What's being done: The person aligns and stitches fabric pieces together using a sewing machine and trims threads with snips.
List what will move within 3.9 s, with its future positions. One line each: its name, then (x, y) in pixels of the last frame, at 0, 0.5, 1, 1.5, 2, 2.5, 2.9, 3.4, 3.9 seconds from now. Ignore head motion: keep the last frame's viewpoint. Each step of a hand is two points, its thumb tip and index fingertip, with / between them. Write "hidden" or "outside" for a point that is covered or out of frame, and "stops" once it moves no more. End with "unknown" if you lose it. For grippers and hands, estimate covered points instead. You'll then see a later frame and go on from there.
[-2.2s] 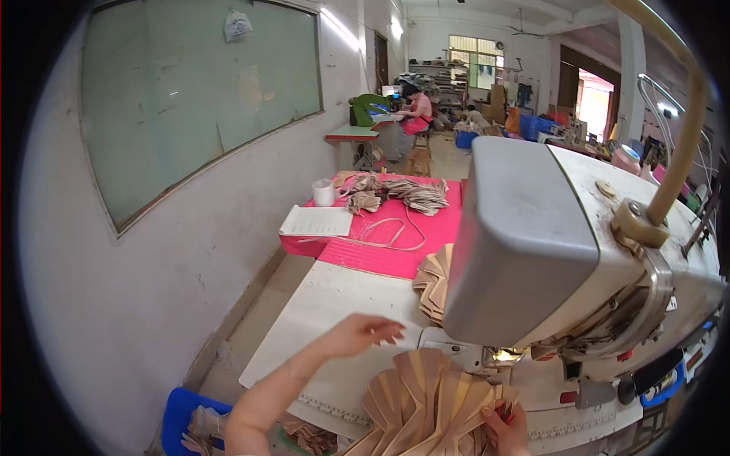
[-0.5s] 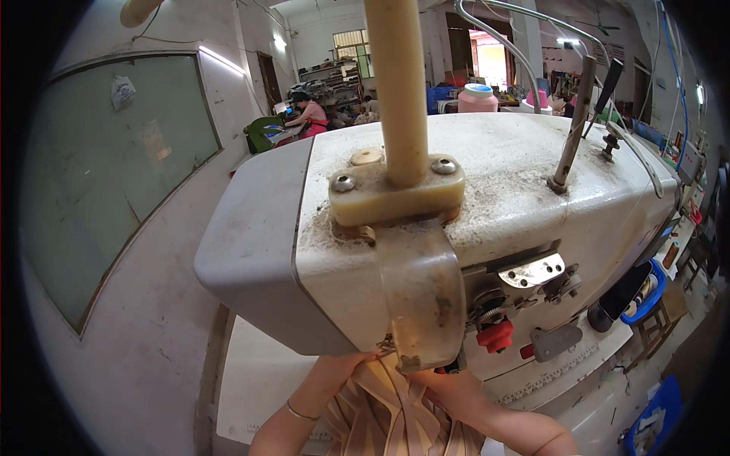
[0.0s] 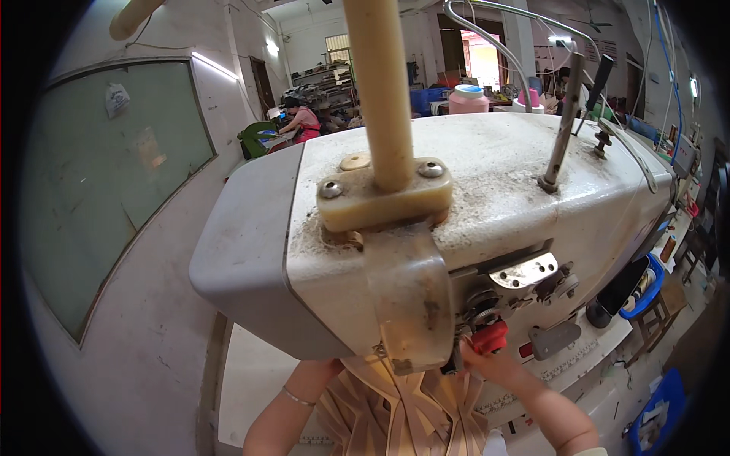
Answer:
red thread snips: hidden hidden hidden (567, 422) hidden (572, 392) hidden hidden hidden
tan hourglass fabric piece: (399, 393) (402, 389) (402, 389) (402, 389) (406, 402) (411, 407) (414, 401) (415, 395) (410, 390)
left hand: (344, 319)/(355, 316) (360, 288)/(362, 289) (344, 274)/(343, 279) (331, 319)/(312, 301) (393, 405)/(396, 411) (408, 383)/(431, 392) (401, 383)/(417, 400) (410, 381)/(408, 409) (409, 384)/(395, 410)
right hand: (459, 344)/(452, 355) (427, 328)/(434, 329) (456, 324)/(457, 322) (601, 427)/(505, 410) (631, 435)/(602, 445) (566, 401)/(531, 422) (440, 355)/(438, 356) (438, 353)/(432, 351) (456, 332)/(449, 324)

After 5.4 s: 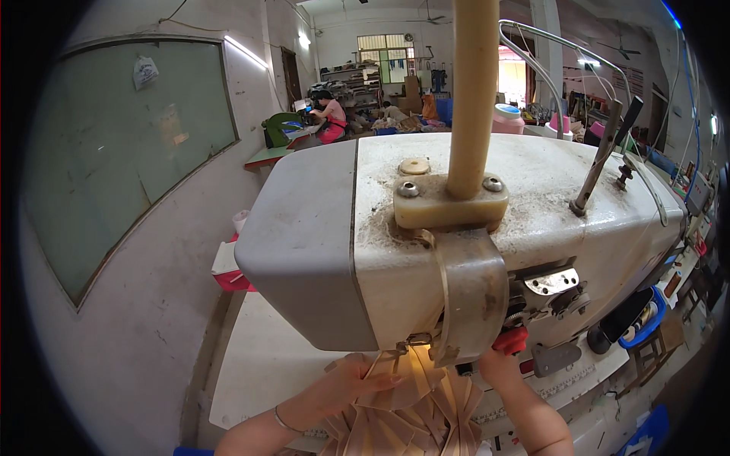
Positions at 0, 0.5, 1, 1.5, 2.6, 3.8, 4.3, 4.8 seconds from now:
red thread snips: hidden hidden (448, 392) (444, 396) (450, 395) (445, 375) (444, 371) (442, 366)
tan hourglass fabric piece: (406, 374) (407, 376) (412, 373) (414, 377) (405, 376) (395, 354) (402, 358) hidden
left hand: (398, 377)/(399, 379) (389, 385)/(373, 362) (409, 411)/(403, 383) (395, 390)/(390, 382) (395, 382)/(395, 378) (383, 325)/(382, 317) (389, 359)/(387, 359) (390, 352)/(397, 357)
right hand: (466, 344)/(462, 331) (459, 361)/(452, 362) (423, 394)/(422, 395) (418, 389)/(417, 399) (419, 396)/(416, 403) (427, 372)/(430, 379) (462, 345)/(460, 346) (437, 372)/(438, 358)

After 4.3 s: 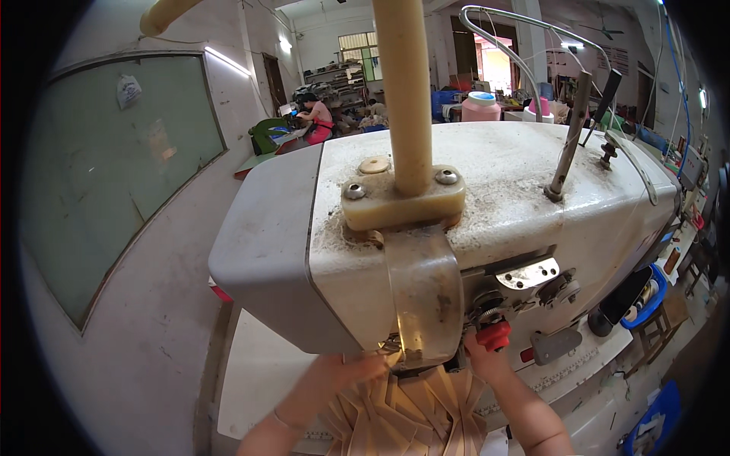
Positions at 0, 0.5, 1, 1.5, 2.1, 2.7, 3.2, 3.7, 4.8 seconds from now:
red thread snips: (440, 366) (438, 361) (436, 357) (428, 350) (416, 354) (437, 358) (442, 361) hidden hidden
tan hourglass fabric piece: hidden (384, 387) (389, 379) (393, 362) (380, 375) (392, 384) (392, 381) (376, 374) (407, 401)
left hand: (382, 358)/(381, 358) (384, 351)/(392, 355) (389, 352)/(392, 356) (370, 355)/(375, 338) (378, 364)/(388, 363) (383, 349)/(390, 351) (385, 351)/(393, 352) (338, 341)/(344, 343) (407, 423)/(412, 422)
right hand: (456, 339)/(454, 340) (434, 367)/(434, 353) (419, 358)/(418, 347) (413, 350)/(406, 332) (407, 352)/(400, 335) (420, 357)/(422, 349) (422, 360)/(422, 351) (463, 341)/(458, 341) (436, 357)/(441, 366)

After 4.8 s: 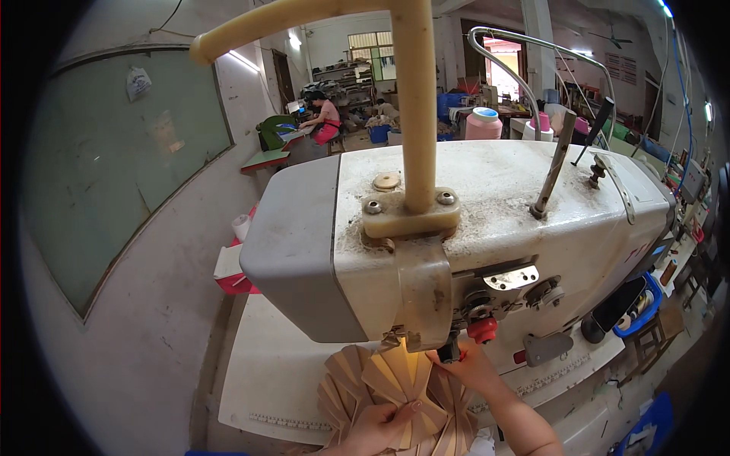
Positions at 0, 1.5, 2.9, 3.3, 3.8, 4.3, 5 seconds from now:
red thread snips: hidden hidden (462, 364) (430, 409) (441, 408) (444, 387) (455, 368)
tan hourglass fabric piece: (405, 397) (408, 370) hidden hidden hidden hidden hidden
tan hourglass fabric piece: hidden hidden (382, 403) (379, 403) (408, 410) (411, 394) (408, 386)
left hand: (404, 417)/(409, 417) (398, 365)/(393, 373) (381, 336)/(385, 342) (352, 354)/(345, 344) (391, 368)/(389, 365) (385, 345)/(389, 337) (370, 329)/(373, 322)
right hand: (434, 355)/(439, 364) (453, 325)/(458, 324) (446, 369)/(444, 373) (411, 413)/(412, 401) (411, 416)/(420, 416) (416, 387)/(423, 401) (440, 370)/(440, 380)

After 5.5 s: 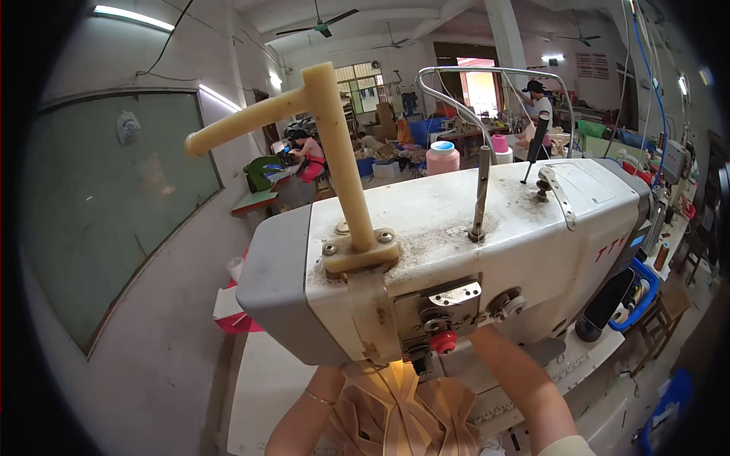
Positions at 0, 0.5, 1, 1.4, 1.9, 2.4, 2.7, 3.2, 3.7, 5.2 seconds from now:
tan hourglass fabric piece: (399, 405) (399, 405) (407, 404) (402, 403) (401, 400) (392, 389) (392, 386) (384, 372) (380, 371) hidden
left hand: (361, 316)/(367, 313) (350, 323)/(348, 318) (411, 402)/(406, 424) (400, 389)/(392, 414) (401, 401)/(399, 413) (392, 386)/(395, 380) (385, 396)/(390, 393) (377, 361)/(385, 355) (370, 368)/(378, 366) (405, 424)/(410, 426)
right hand: (429, 318)/(428, 328) (435, 332)/(435, 336) (425, 368)/(424, 363) (435, 363)/(433, 359) (439, 345)/(445, 343) (434, 345)/(440, 337) (447, 359)/(443, 354) (443, 357)/(437, 357) (436, 348)/(441, 344) (430, 370)/(437, 378)

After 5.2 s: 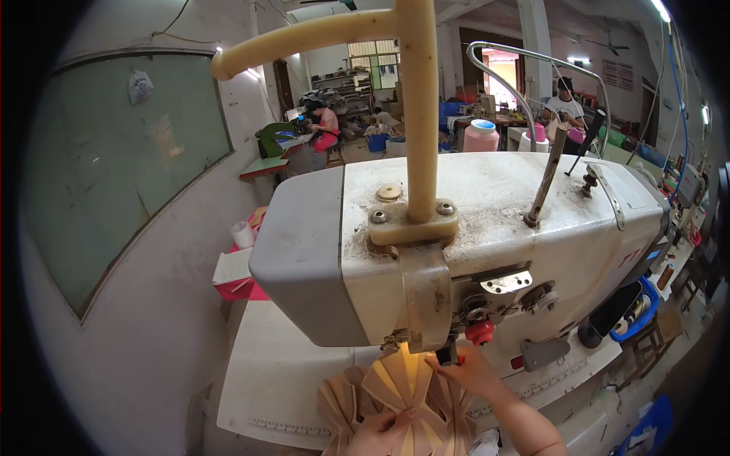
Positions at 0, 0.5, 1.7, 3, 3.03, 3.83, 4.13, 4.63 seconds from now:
red thread snips: (459, 359) (462, 359) hidden (432, 403) (431, 403) (443, 379) (439, 376) hidden
tan hourglass fabric piece: (406, 405) (408, 390) (403, 372) hidden hidden hidden hidden hidden
tan hourglass fabric piece: hidden hidden hidden (390, 417) (391, 417) (410, 396) (408, 396) (395, 392)
left hand: (409, 413)/(411, 415) (408, 392)/(401, 407) (394, 381)/(391, 384) (334, 397)/(326, 381) (335, 400)/(327, 383) (385, 351)/(391, 353) (382, 349)/(386, 342) (364, 297)/(370, 291)
right hand: (438, 357)/(443, 366) (442, 357)/(438, 367) (447, 340)/(452, 344) (417, 409)/(416, 405) (415, 410)/(414, 406) (415, 389)/(425, 393) (412, 386)/(422, 394) (434, 324)/(440, 329)

